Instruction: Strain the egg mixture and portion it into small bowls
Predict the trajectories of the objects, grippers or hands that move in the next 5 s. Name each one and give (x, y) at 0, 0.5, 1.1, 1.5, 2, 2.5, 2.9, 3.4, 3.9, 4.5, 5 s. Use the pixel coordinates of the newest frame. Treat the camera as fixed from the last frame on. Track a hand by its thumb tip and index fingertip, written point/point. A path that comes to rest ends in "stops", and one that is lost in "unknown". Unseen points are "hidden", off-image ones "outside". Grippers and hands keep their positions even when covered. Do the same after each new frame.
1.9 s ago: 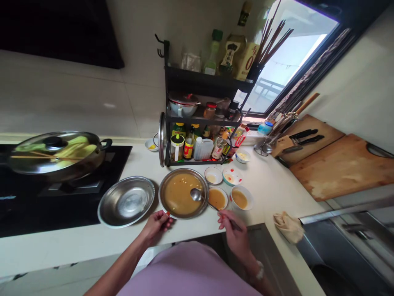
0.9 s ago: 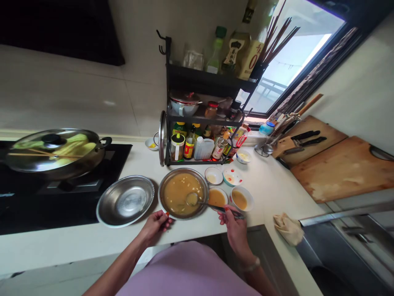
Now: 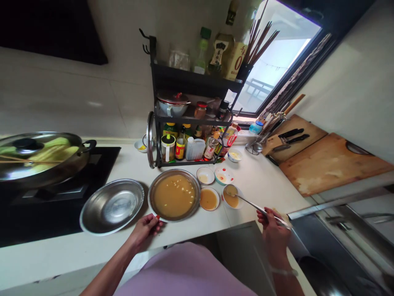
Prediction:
small long-handled metal ladle: (251, 204) (244, 202) (184, 211) (195, 207) (209, 206) (209, 206) (207, 206) (240, 203) (252, 207) (190, 211) (187, 207)
right hand: (267, 208)/(265, 209) (249, 216)/(247, 210) (194, 213)/(190, 211) (208, 206)/(206, 206) (222, 207)/(219, 206) (221, 209)/(218, 207) (221, 208)/(219, 208) (254, 208)/(253, 207) (256, 217)/(255, 213) (197, 219)/(192, 216) (198, 206)/(196, 205)

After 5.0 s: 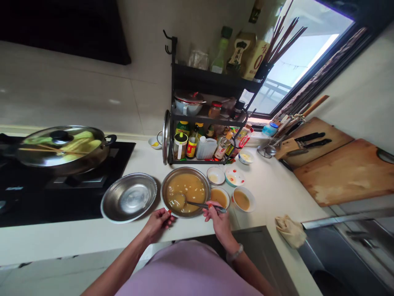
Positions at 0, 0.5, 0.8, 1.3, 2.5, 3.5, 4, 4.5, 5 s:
small long-handled metal ladle: (199, 205) (216, 205) (221, 206) (223, 208) (227, 207) (242, 209) (205, 211) (215, 207) (257, 209)
right hand: (210, 204)/(207, 203) (230, 208)/(227, 206) (233, 210)/(230, 208) (234, 211)/(232, 209) (242, 211)/(239, 210) (253, 223)/(250, 216) (216, 214)/(212, 212) (230, 209)/(227, 208) (273, 216)/(271, 215)

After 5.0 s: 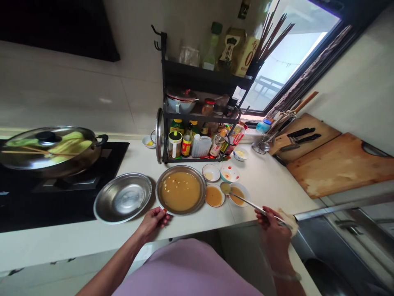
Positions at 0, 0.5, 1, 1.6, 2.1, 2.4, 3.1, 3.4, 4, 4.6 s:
small long-handled metal ladle: (250, 203) (261, 207) (208, 203) (205, 202) (211, 202) (202, 200) (198, 200) (208, 200) (254, 205) (249, 204)
right hand: (265, 209)/(264, 208) (267, 220)/(265, 214) (218, 214)/(210, 208) (215, 205)/(211, 203) (224, 204)/(222, 203) (211, 207)/(206, 204) (210, 201)/(207, 200) (220, 202)/(217, 200) (268, 210)/(266, 210) (258, 222)/(255, 214)

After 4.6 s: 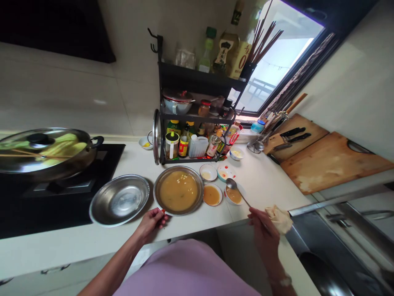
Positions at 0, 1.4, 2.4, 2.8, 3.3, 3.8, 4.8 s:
small long-handled metal ladle: (246, 201) (215, 203) (236, 202) (199, 200) (187, 196) (204, 199) (260, 206)
right hand: (254, 218)/(251, 211) (230, 205)/(227, 205) (245, 219)/(241, 212) (204, 207)/(198, 203) (195, 196)/(192, 195) (216, 201)/(215, 200) (272, 212)/(270, 210)

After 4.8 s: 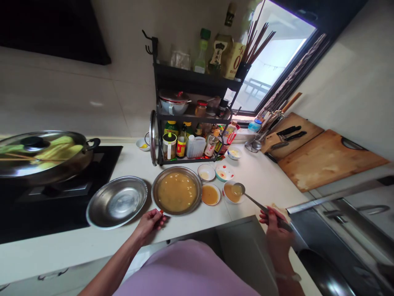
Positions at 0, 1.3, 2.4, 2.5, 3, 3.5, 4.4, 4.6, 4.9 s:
small long-handled metal ladle: (258, 204) (202, 202) (245, 198) (252, 199) (242, 198) (190, 197) (206, 198) stops
right hand: (269, 210)/(267, 208) (212, 201)/(211, 202) (259, 202)/(258, 201) (267, 204)/(265, 203) (251, 213)/(248, 207) (197, 205)/(192, 202) (217, 200)/(215, 199) (219, 201)/(217, 199) (222, 200)/(219, 200)

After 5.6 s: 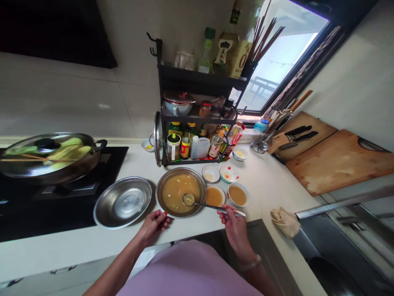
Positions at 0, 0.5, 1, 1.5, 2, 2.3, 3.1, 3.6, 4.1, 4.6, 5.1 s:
small long-handled metal ladle: (212, 206) (213, 206) (245, 201) (261, 205) (246, 200) (208, 206) (198, 206) (208, 201) (203, 202) (206, 198) (209, 202)
right hand: (227, 206)/(224, 206) (227, 206)/(225, 206) (259, 204)/(258, 203) (271, 210)/(268, 207) (257, 209)/(254, 204) (219, 212)/(213, 209) (210, 203)/(207, 204) (221, 202)/(218, 201) (210, 203)/(206, 202) (218, 199)/(215, 198) (222, 199)/(220, 200)

